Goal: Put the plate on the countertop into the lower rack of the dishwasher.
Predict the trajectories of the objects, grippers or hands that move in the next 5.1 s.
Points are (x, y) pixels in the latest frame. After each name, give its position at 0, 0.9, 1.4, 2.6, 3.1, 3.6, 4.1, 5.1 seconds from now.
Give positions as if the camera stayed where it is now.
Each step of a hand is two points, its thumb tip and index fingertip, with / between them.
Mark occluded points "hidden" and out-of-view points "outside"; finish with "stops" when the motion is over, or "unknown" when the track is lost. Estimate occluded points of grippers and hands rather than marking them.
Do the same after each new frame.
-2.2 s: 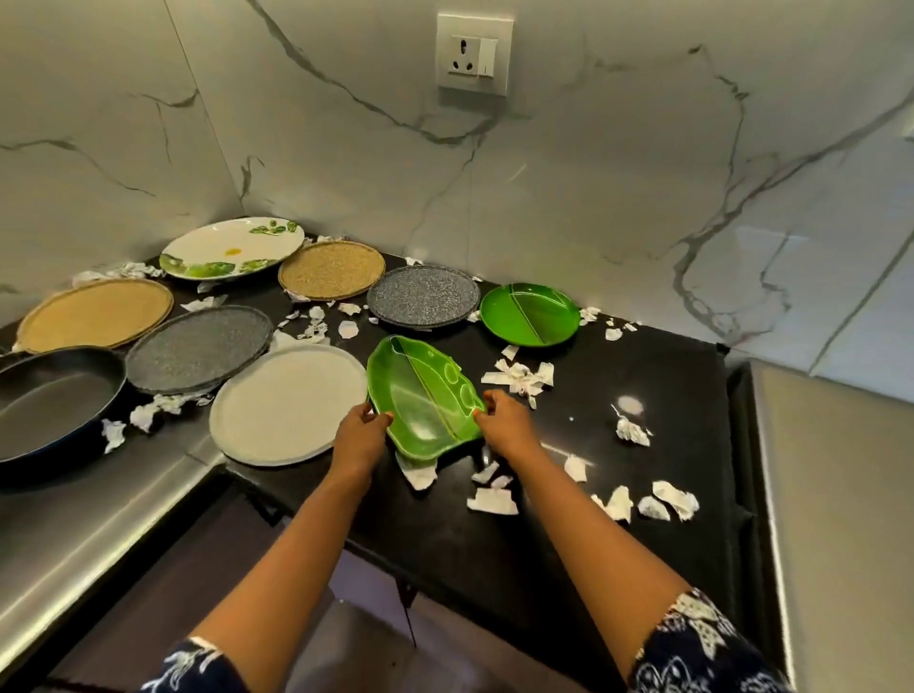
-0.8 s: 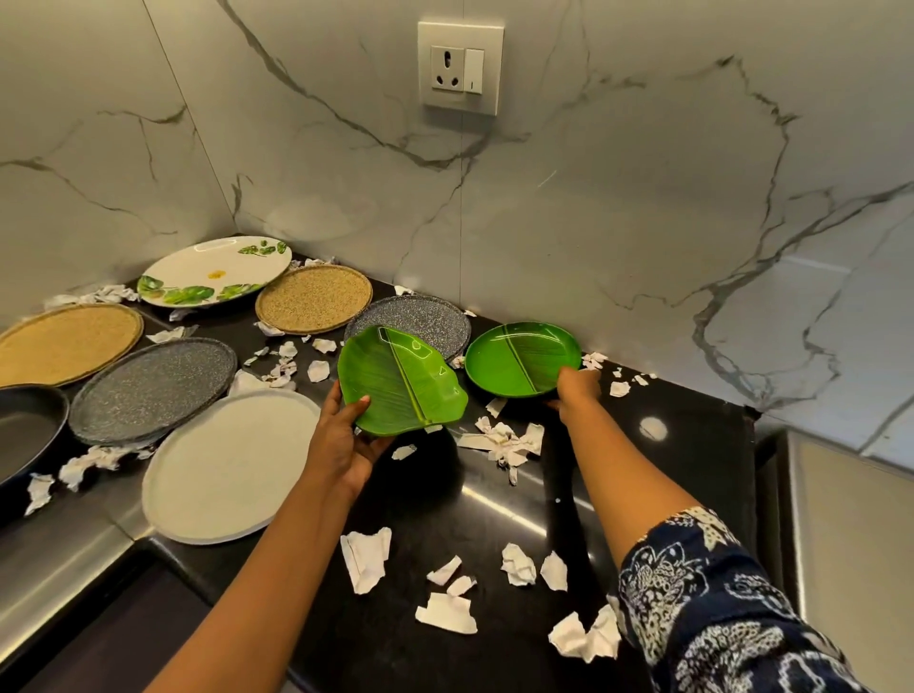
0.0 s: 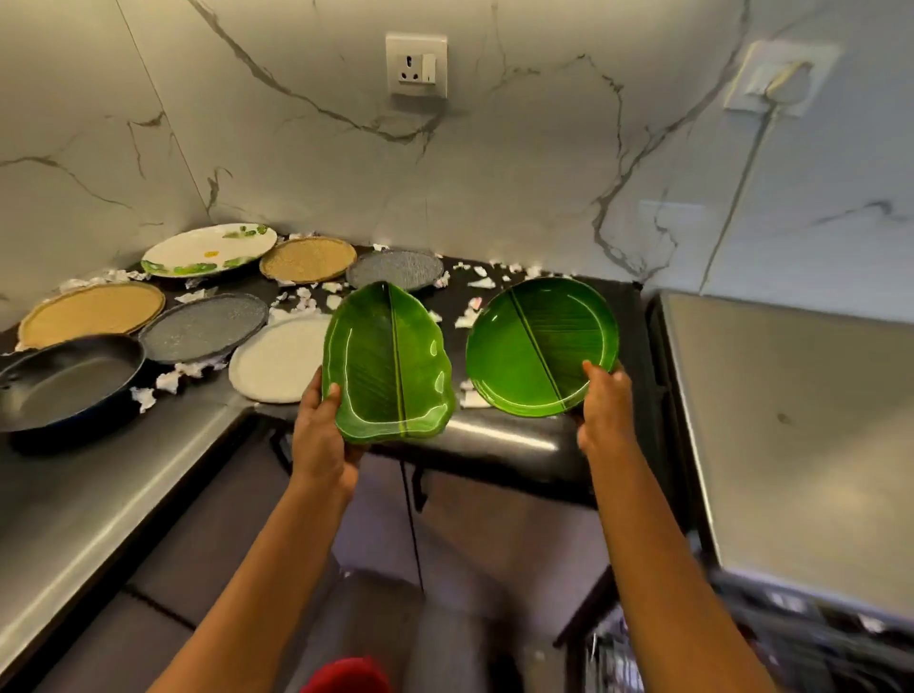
green leaf-shaped plate: (387, 363) outside outside outside outside outside outside outside
round green plate: (541, 347) outside outside outside outside outside outside outside
left hand: (336, 387)/(334, 362) outside outside outside outside outside outside outside
right hand: (581, 364)/(583, 347) outside outside outside outside outside outside outside

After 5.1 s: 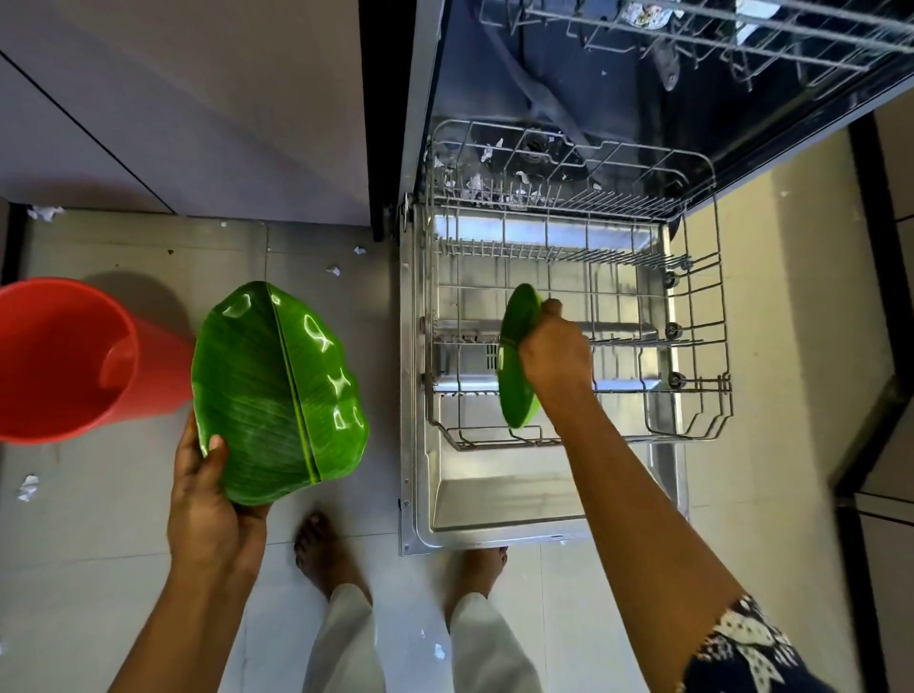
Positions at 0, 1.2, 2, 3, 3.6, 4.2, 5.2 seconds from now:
green leaf-shaped plate: (277, 394) (266, 381) (340, 378) (555, 340) (527, 294) (479, 204) (462, 196)
round green plate: (520, 356) (455, 356) stops
left hand: (227, 438)/(206, 396) (216, 416)/(195, 379) (277, 418)/(274, 380) (436, 395)/(436, 370) (419, 346)/(423, 332) (429, 256)/(433, 257) (412, 260)/(434, 259)
right hand: (540, 334)/(549, 315) (417, 361)/(465, 323) (454, 364)/(461, 354) (567, 364)/(567, 334) (541, 311)/(545, 288) (500, 209)/(505, 182) (440, 234)/(475, 206)

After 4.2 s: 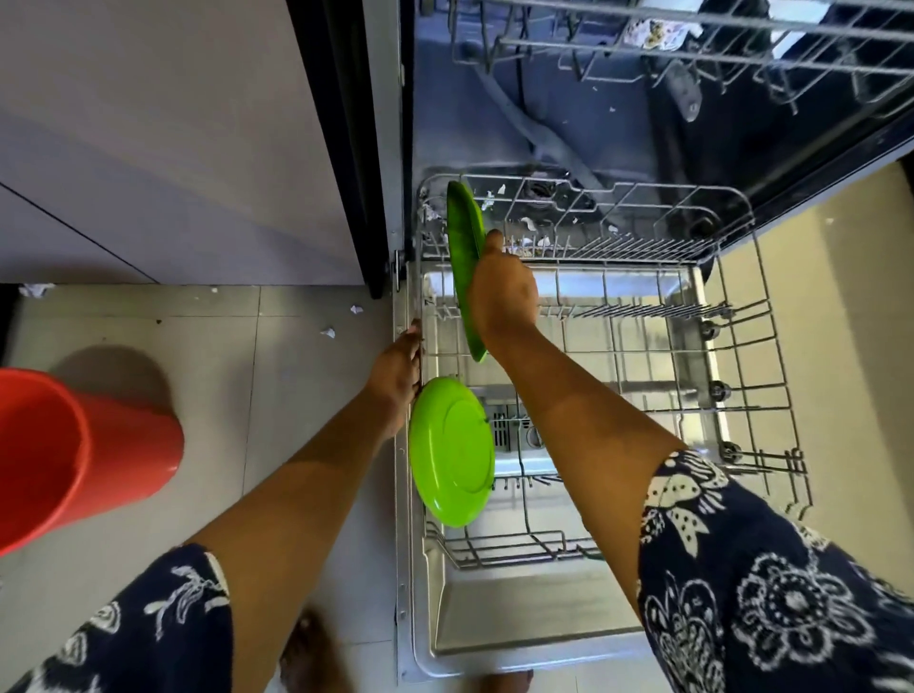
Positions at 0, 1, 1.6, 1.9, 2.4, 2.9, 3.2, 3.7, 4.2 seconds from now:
green leaf-shaped plate: (466, 267) (450, 256) (456, 275) (462, 280) stops
left hand: (414, 326)/(422, 323) (395, 330)/(423, 325) (412, 336)/(423, 334) (356, 356)/(379, 333) unknown
right hand: (495, 269)/(500, 236) (429, 299)/(470, 263) (467, 289)/(500, 274) (559, 320)/(541, 302) unknown

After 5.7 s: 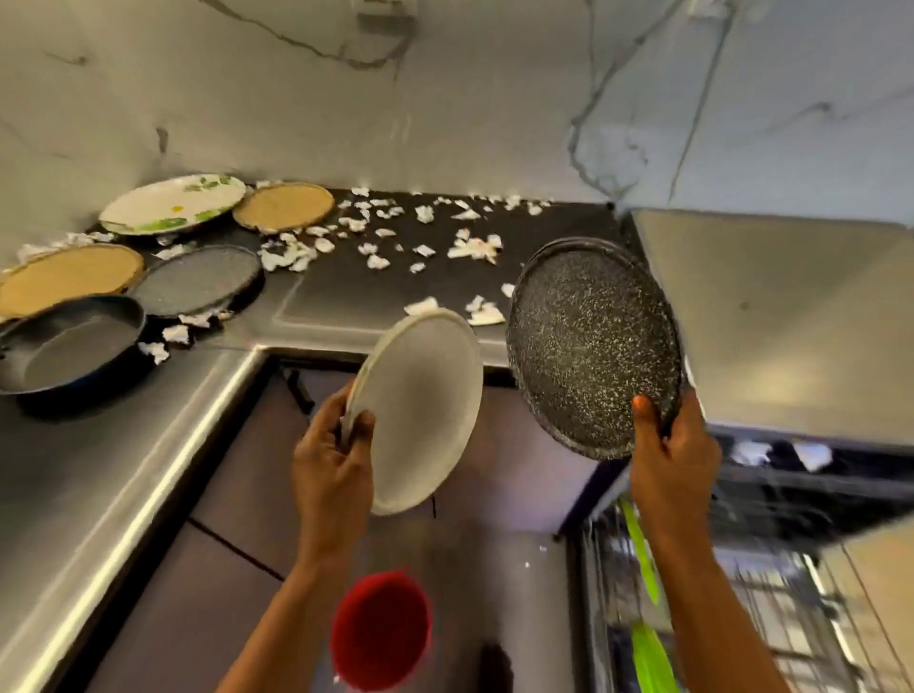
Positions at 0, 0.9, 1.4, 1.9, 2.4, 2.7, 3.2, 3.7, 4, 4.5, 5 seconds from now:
round off-white plate: (414, 412) outside outside outside (666, 680) (657, 675) (641, 666) (635, 657) (629, 652) (622, 653) (659, 657)
gray speckled plate: (594, 349) outside (766, 683) (729, 657) (712, 648) (726, 644) (700, 650) (696, 640) (725, 676) (684, 651) (694, 672)
left hand: (369, 411)/(371, 386) outside/(709, 692) outside outside/(683, 680) outside/(644, 661) (623, 682)/(631, 649) (610, 679)/(616, 644) (605, 665)/(610, 633) (602, 659)/(604, 628) (594, 656)/(595, 626) (636, 653)/(649, 628)
right hand: (641, 393)/(648, 371) outside outside/(791, 677) (756, 690)/(751, 664) outside/(737, 666) outside/(749, 654) outside/(715, 673) outside/(715, 648) outside/(755, 673) outside/(698, 649) outside/(733, 649)

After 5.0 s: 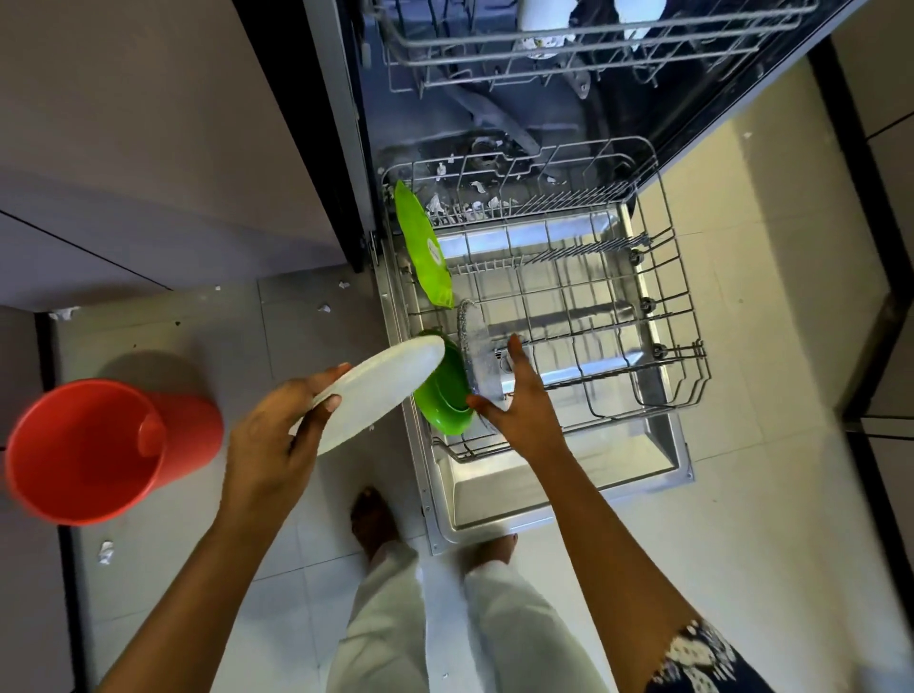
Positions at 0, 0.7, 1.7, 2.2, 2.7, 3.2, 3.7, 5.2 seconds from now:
round off-white plate: (371, 393) (632, 361) (572, 363) (549, 356) (550, 365) (554, 393) stops
left hand: (338, 398)/(349, 359) (487, 458)/(447, 433) (471, 482)/(442, 444) (466, 486)/(438, 446) (468, 487)/(439, 446) (464, 480)/(442, 442) (264, 331)/(253, 299) unknown
right hand: (466, 398)/(510, 335) (654, 373)/(650, 374) (581, 367)/(583, 350) (562, 349)/(564, 340) (561, 390)/(564, 382) (565, 398)/(590, 354) (478, 269)/(462, 237) unknown

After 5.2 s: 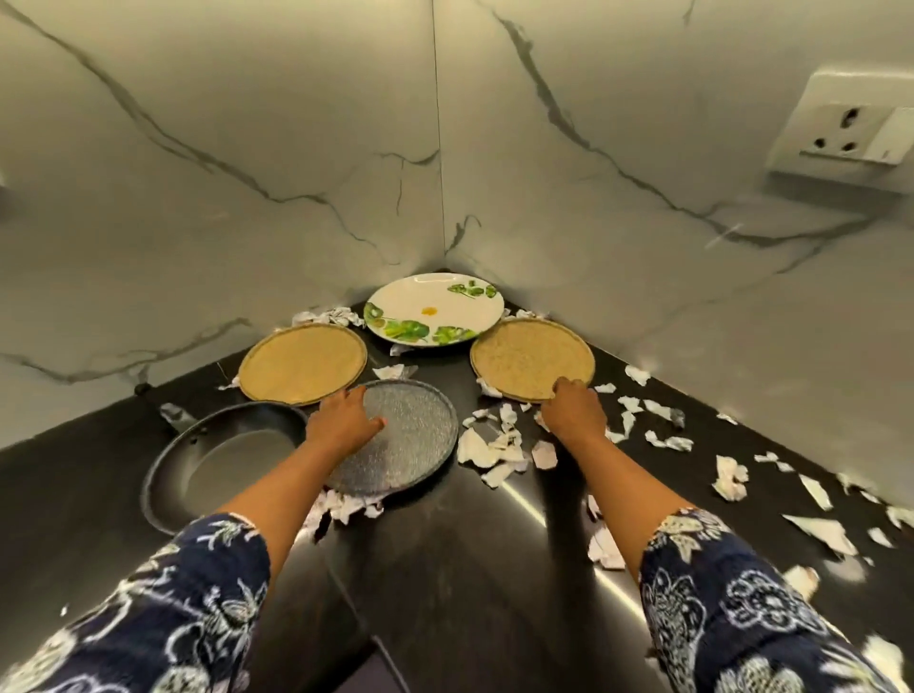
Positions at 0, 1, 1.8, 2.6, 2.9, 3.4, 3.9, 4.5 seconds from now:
gray speckled plate: (391, 436) (392, 397) (376, 362) hidden hidden hidden hidden hidden
left hand: (387, 418)/(360, 387) (378, 328)/(367, 325) (327, 346)/(322, 338) outside unknown
right hand: (549, 401)/(558, 391) (569, 383)/(597, 366) (579, 347)/(575, 344) unknown

